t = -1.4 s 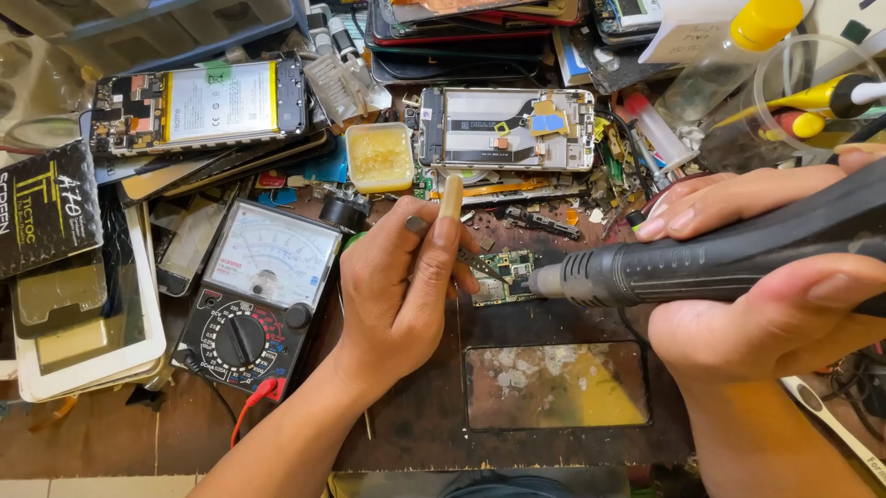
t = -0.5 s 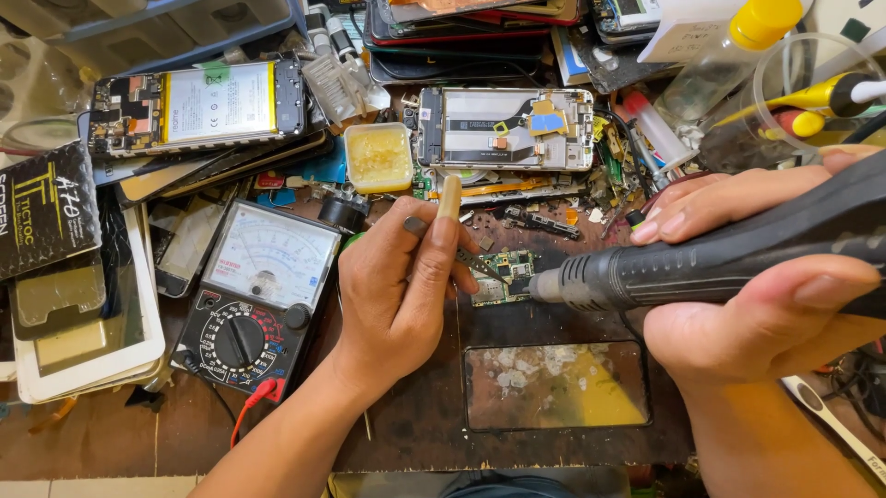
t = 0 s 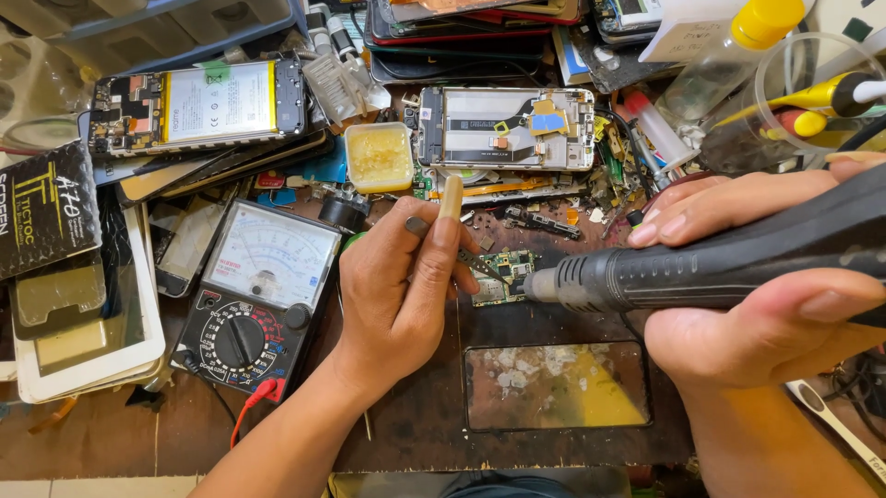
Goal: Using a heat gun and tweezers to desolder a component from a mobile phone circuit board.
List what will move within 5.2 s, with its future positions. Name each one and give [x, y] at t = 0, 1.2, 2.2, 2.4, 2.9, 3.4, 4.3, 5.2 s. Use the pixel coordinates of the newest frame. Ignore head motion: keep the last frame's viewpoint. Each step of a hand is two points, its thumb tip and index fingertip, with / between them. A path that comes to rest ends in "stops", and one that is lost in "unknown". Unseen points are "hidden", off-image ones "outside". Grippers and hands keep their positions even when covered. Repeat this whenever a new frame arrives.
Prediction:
black hot air gun: [720, 270] [721, 268] [721, 265] [720, 263] [733, 263] [765, 273] [751, 258] [744, 254]
right hand: [834, 286]/[709, 240] [841, 286]/[741, 230] [840, 267]/[777, 195] [846, 257]/[735, 210] [865, 252]/[793, 191] outside/[845, 203] outside/[836, 178] [883, 268]/[766, 205]

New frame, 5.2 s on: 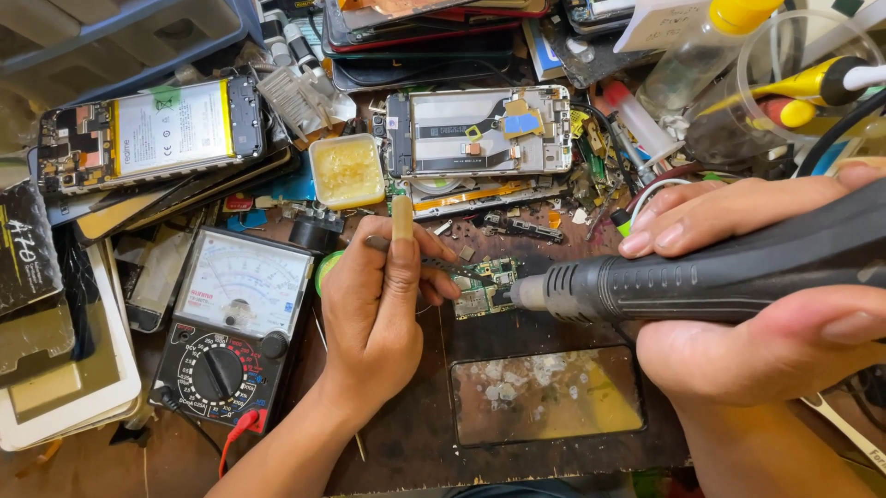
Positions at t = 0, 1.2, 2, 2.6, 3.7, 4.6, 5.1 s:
black hot air gun: [717, 279] [709, 285] [699, 292] [707, 282] stops
right hand: [859, 312]/[743, 218] [851, 308]/[770, 186] [824, 316]/[790, 215] [839, 285]/[711, 244] [831, 285]/[709, 245] [828, 293]/[706, 244] [832, 293]/[708, 244]

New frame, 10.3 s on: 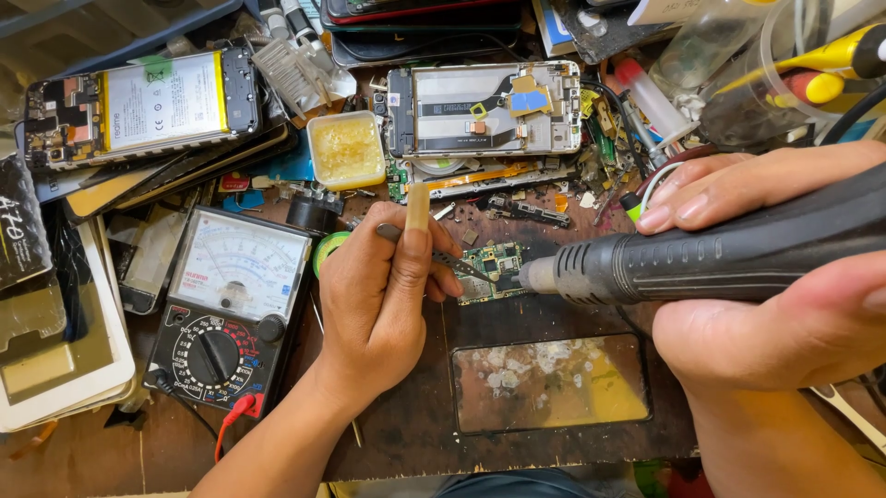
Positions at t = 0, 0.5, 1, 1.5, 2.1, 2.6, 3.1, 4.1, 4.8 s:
black hot air gun: [725, 261] [725, 261] [725, 260] [726, 259] [726, 260] [729, 262] [748, 262] stops
dark metal tweezers: [438, 256] [438, 256] [442, 257] [444, 255] [443, 255] [381, 247] [261, 269] [241, 133] [249, 136]
left hand: [418, 228]/[438, 250] [420, 227]/[440, 248] [425, 235]/[448, 253] [427, 235]/[450, 250] [425, 233]/[448, 248] [329, 228]/[366, 234] [132, 308]/[224, 273] [205, 112]/[244, 129] [210, 114]/[248, 131]
right hand: [882, 274]/[727, 223] [885, 274]/[726, 223] [883, 274]/[726, 224] [885, 270]/[726, 226] outside/[728, 223] outside/[810, 144] outside/[871, 180] outside/[856, 187] outside/[831, 200]

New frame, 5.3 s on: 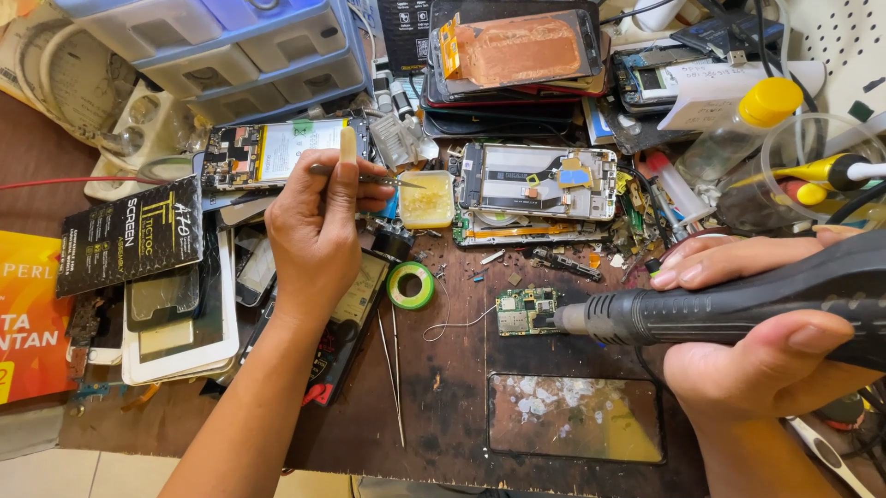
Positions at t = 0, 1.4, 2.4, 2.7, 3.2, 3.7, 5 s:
dark metal tweezers: [367, 178] [374, 183] [372, 185] [370, 186] [361, 184] [412, 247] [487, 306]
left hand: [350, 162]/[367, 174] [357, 165]/[372, 178] [355, 168]/[369, 181] [353, 167]/[369, 183] [338, 162]/[359, 180] [386, 234]/[403, 235] [471, 297]/[483, 298]
right hand: [825, 321]/[784, 267] [821, 316]/[745, 271] [824, 314]/[728, 278] [823, 315]/[751, 275] [822, 315]/[755, 273] [828, 317]/[806, 257] [821, 318]/[745, 263]

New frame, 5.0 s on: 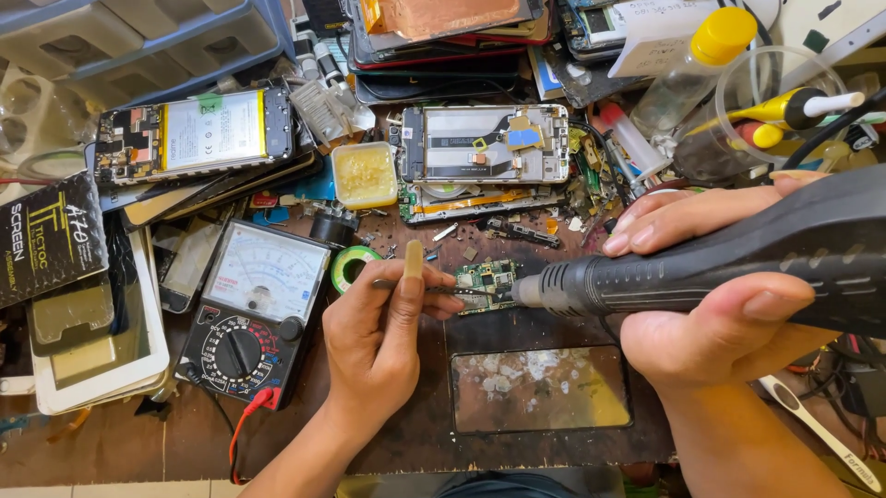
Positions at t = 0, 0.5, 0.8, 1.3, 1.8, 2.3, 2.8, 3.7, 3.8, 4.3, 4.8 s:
black hot air gun: [695, 274] [694, 275] [694, 276] [697, 278] [681, 288] [666, 283] [680, 277] [681, 273] [680, 272] [677, 271] [661, 272]
dark metal tweezers: [435, 289] [435, 290] [434, 291] [427, 288] [412, 292] [415, 293] [418, 292] stops
left hand: [415, 282]/[431, 281] [415, 283]/[432, 282] [416, 283]/[432, 282] [406, 282]/[426, 279] [386, 281]/[410, 286] [393, 281]/[417, 287] stops
right hand: [777, 283]/[697, 221] [781, 290]/[717, 215] [784, 293]/[708, 225] [782, 282]/[686, 245] [755, 315]/[680, 229] [739, 309]/[650, 258] [754, 291]/[674, 245] [755, 286]/[691, 224] [761, 288]/[700, 218] [767, 291]/[742, 202] [754, 303]/[662, 245]

